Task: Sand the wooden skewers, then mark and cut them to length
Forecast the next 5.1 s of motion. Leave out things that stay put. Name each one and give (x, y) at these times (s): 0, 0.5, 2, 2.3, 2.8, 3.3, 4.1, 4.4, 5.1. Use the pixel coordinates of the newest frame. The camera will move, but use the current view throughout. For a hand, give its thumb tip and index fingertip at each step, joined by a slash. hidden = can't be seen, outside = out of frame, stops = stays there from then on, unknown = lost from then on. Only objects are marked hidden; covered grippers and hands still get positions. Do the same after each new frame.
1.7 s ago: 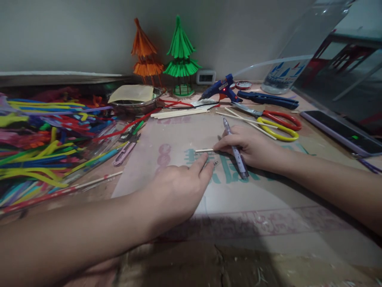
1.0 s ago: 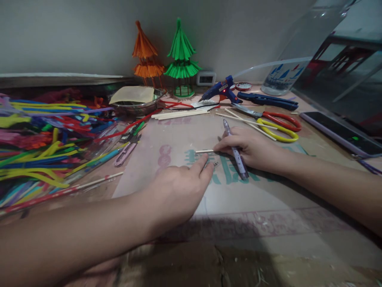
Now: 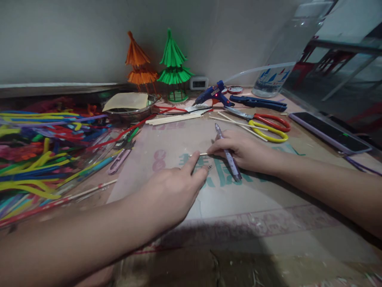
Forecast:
purple pen: (227, 153) (264, 134) (259, 134) (258, 134) (259, 133) (259, 134) (260, 132) stops
wooden skewer: (205, 154) (214, 153) stops
right hand: (213, 154)/(209, 156) (227, 130)/(216, 140) (226, 143)/(238, 146) (226, 144)/(238, 146) (226, 144)/(238, 146) (226, 143)/(238, 147) (226, 141)/(238, 144) stops

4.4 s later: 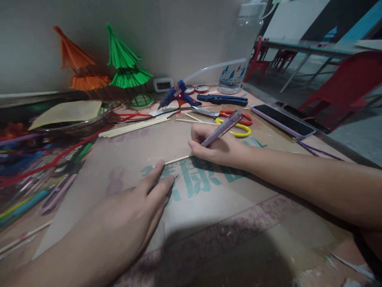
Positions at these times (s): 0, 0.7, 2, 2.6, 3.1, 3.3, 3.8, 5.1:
purple pen: (220, 130) (221, 129) (226, 133) (239, 128) (218, 140) (211, 145) (208, 156) (212, 149)
wooden skewer: (178, 159) (178, 160) (179, 157) (185, 155) stops
left hand: (158, 199)/(172, 178) (159, 199)/(173, 178) (61, 150)/(70, 157) (192, 126)/(191, 132) (174, 158)/(174, 159) (175, 157)/(175, 162) (172, 157)/(174, 160) (169, 157)/(173, 162)
right hand: (190, 145)/(202, 147) (190, 144)/(202, 146) (187, 133)/(188, 140) (186, 125)/(185, 132) (187, 140)/(188, 141) (190, 147)/(189, 143) (197, 154)/(194, 153) (196, 153)/(195, 151)

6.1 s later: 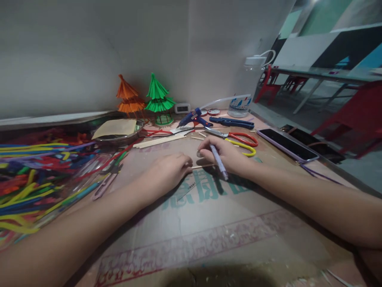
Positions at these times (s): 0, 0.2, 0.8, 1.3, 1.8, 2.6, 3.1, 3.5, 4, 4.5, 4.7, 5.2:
purple pen: (218, 159) (213, 169) (216, 164) (214, 164) (214, 163) (211, 175) stops
wooden skewer: (198, 167) (189, 165) (197, 168) (193, 158) (193, 163) (188, 172) stops
left hand: (189, 167)/(189, 168) (198, 168)/(194, 160) (113, 145)/(105, 154) (183, 199)/(194, 187) (185, 196)/(189, 179) (178, 204)/(192, 184) (178, 205)/(195, 181) (173, 203)/(191, 183) (180, 204)/(192, 181) stops
right hand: (200, 153)/(201, 152) (194, 161)/(199, 157) (205, 164)/(206, 160) (202, 158)/(202, 158) (199, 159)/(201, 161) (193, 172)/(190, 173) (192, 172)/(188, 173) stops

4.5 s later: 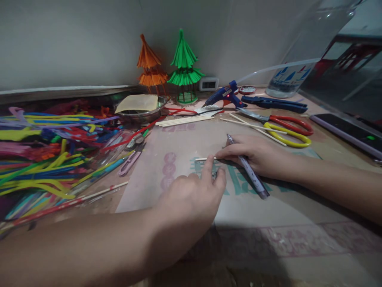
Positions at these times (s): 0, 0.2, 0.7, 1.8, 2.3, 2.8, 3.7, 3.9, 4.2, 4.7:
purple pen: (247, 166) (247, 166) (246, 166) (246, 166) (246, 166) (247, 166) (246, 166) (246, 166) (290, 155) (286, 141)
left hand: (208, 191)/(220, 168) (207, 191)/(220, 168) (207, 191)/(220, 169) (207, 189)/(220, 168) (207, 189)/(220, 169) (206, 189)/(218, 169) (207, 189)/(220, 169) (206, 188)/(220, 169) (195, 189)/(218, 170) (190, 193)/(216, 172)
right hand: (224, 160)/(216, 159) (224, 160)/(216, 160) (224, 160)/(216, 160) (224, 159)/(216, 160) (224, 160)/(216, 160) (224, 159)/(215, 160) (223, 160)/(216, 159) (224, 159)/(216, 160) (240, 142)/(224, 143) (234, 150)/(247, 149)

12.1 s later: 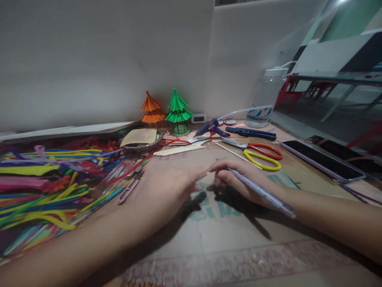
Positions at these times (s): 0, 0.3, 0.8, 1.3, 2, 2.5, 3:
purple pen: (259, 191) (248, 214) (247, 202) (239, 178) (231, 189) (231, 191) (230, 192)
wooden skewer: (209, 172) (208, 178) (205, 189) (205, 178) (206, 179) (204, 181) (203, 182)
left hand: (192, 185)/(205, 169) (199, 202)/(218, 179) (196, 193)/(208, 176) (190, 178)/(192, 181) (190, 217)/(210, 195) (190, 218)/(206, 194) (192, 215)/(205, 195)
right hand: (216, 174)/(210, 175) (213, 192)/(211, 199) (212, 184)/(213, 190) (217, 174)/(217, 172) (212, 180)/(208, 180) (211, 181)/(205, 182) (210, 181)/(205, 183)

